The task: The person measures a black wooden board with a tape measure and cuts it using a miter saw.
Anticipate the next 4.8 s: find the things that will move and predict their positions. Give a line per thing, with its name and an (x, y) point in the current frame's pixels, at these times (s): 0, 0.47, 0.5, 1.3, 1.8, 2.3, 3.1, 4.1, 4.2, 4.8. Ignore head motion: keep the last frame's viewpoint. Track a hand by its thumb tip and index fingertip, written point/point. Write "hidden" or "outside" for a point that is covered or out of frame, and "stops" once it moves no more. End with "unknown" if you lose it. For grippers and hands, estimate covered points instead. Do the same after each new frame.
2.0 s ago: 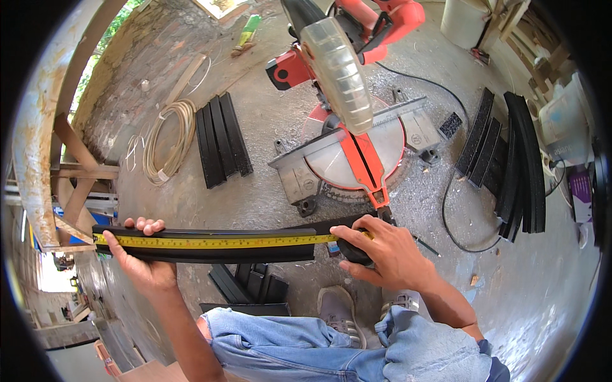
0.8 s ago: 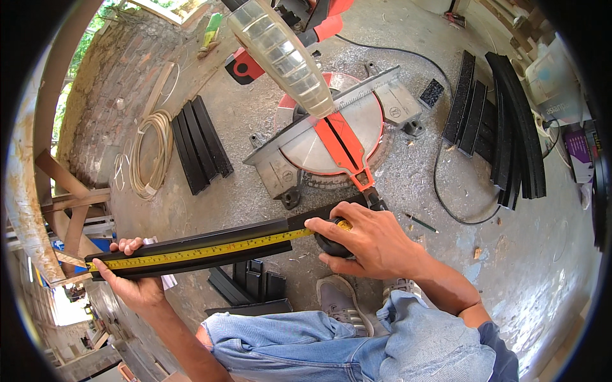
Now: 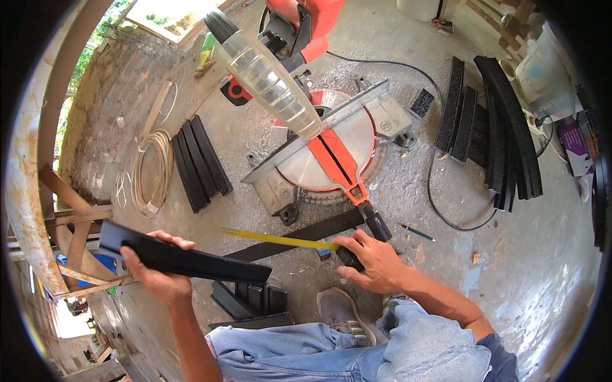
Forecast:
short black board: (182, 261) (257, 212) (263, 208) (266, 183) (264, 186) (266, 184) (270, 182) stops
black and yellow tape measure: (350, 256) (355, 262) (355, 263) (361, 272) stops
red miter saw head: (268, 65) (268, 65) (268, 65) (268, 65) (270, 65) (306, 79) (324, 119) (320, 108) (319, 109) (318, 103)
left hand: (121, 250)/(156, 235) (270, 181)/(264, 179) (277, 179)/(269, 175) (313, 170)/(311, 142) (309, 172)/(314, 148) (312, 166)/(311, 146) (317, 162)/(315, 145) (320, 162)/(312, 150) unknown
right hand: (342, 273)/(336, 242) (346, 279)/(343, 255) (343, 277)/(340, 254) (430, 84)/(428, 58) outside (331, 16)/(340, 9) (408, 127)/(414, 70) (407, 41)/(382, 42) (405, 39)/(382, 40) (391, 28)/(373, 31)

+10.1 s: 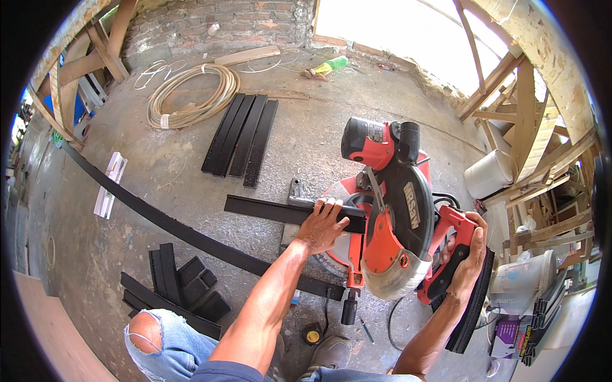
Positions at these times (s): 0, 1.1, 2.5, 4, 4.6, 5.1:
right hand: (486, 227)/(468, 214) (483, 231)/(467, 217) (475, 248)/(460, 232) (476, 246)/(460, 231) (478, 240)/(462, 224) (478, 238)/(462, 224)

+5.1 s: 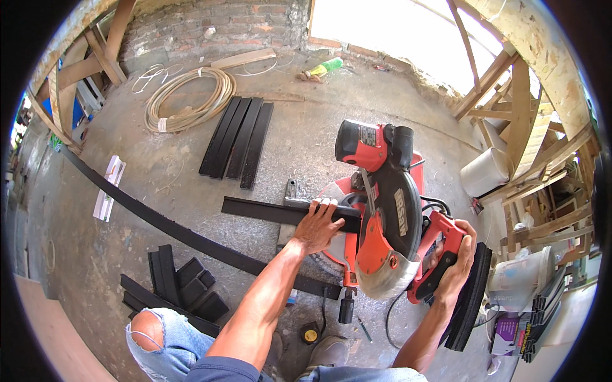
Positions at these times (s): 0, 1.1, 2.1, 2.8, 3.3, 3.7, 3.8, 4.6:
short black board: (289, 215) (290, 213) (244, 166) (186, 191) (494, 222) (427, 128) (375, 112) (305, 119)
black and yellow tape measure: (310, 334) (310, 334) (299, 331) (365, 319) (496, 277) (458, 281) (459, 284) (462, 272)
red miter saw head: (390, 212) (411, 172) (407, 149) stops
left hand: (337, 234)/(340, 221) (321, 227)/(319, 210) (218, 141)/(214, 144) (275, 195)/(276, 175) (488, 257)/(477, 240) (429, 149)/(418, 149) (391, 118)/(385, 131) (299, 99)/(342, 130)
right hand: (471, 235)/(456, 222) (473, 147)/(460, 141) (298, 337)/(297, 320) (375, 324)/(354, 290) (507, 267)/(507, 220) (459, 279)/(459, 258) (456, 281)/(454, 265) (460, 267)/(460, 247)

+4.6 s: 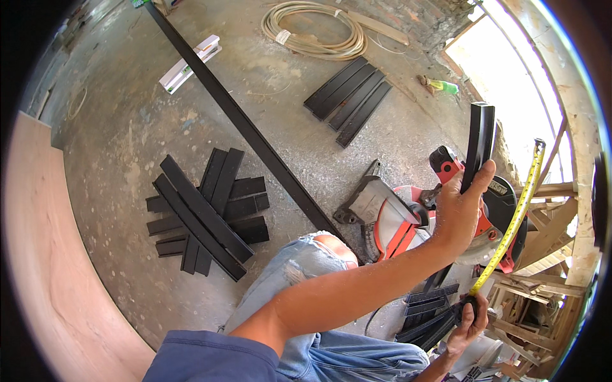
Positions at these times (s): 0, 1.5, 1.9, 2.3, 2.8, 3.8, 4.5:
short black board: (475, 167) (460, 184) (470, 197) (463, 183) (458, 167) (390, 166) (382, 157)
black and yellow tape measure: (468, 308) (458, 293) (456, 296) (459, 295) (458, 309) (461, 288) (463, 289)
left hand: (488, 161)/(484, 189) (444, 143)/(473, 180) (469, 162)/(486, 196) (469, 145)/(480, 183) (463, 137)/(480, 167) (353, 65)/(386, 94) (334, 56)/(375, 88)
right hand: (470, 304)/(473, 292) (447, 291)/(454, 276) (453, 290)/(456, 278) (459, 287)/(463, 275) (460, 308)/(467, 296) (449, 287)/(465, 272) (452, 284)/(468, 270)

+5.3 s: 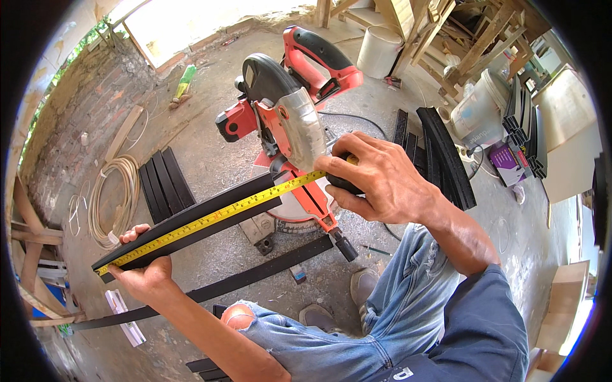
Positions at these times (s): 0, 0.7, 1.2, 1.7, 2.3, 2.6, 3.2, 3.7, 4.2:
short black board: (191, 224) (190, 223) (209, 225) (241, 230) (248, 214) (247, 211) (243, 218) stops
black and yellow tape measure: (344, 176) (348, 173) (379, 196) (385, 265) (388, 265) (389, 265) (392, 265) hidden hidden
red miter saw head: (280, 105) (280, 105) (280, 105) (280, 105) (280, 105) (280, 105) (272, 111) (301, 143) (313, 159)
left hand: (105, 260)/(123, 243) (106, 259)/(122, 239) (144, 253)/(163, 232) (195, 250)/(205, 239) (197, 238)/(206, 228) (227, 220)/(209, 226) (277, 209)/(270, 198) (282, 206)/(273, 196) (285, 201)/(277, 193)
right hand: (333, 191)/(322, 163) (337, 187)/(325, 162) (371, 209)/(368, 189) (373, 265)/(380, 244) (293, 198)/(296, 184) (293, 197)/(300, 182) (292, 38)/(306, 33) (356, 129)/(363, 87) (375, 171)/(390, 142)

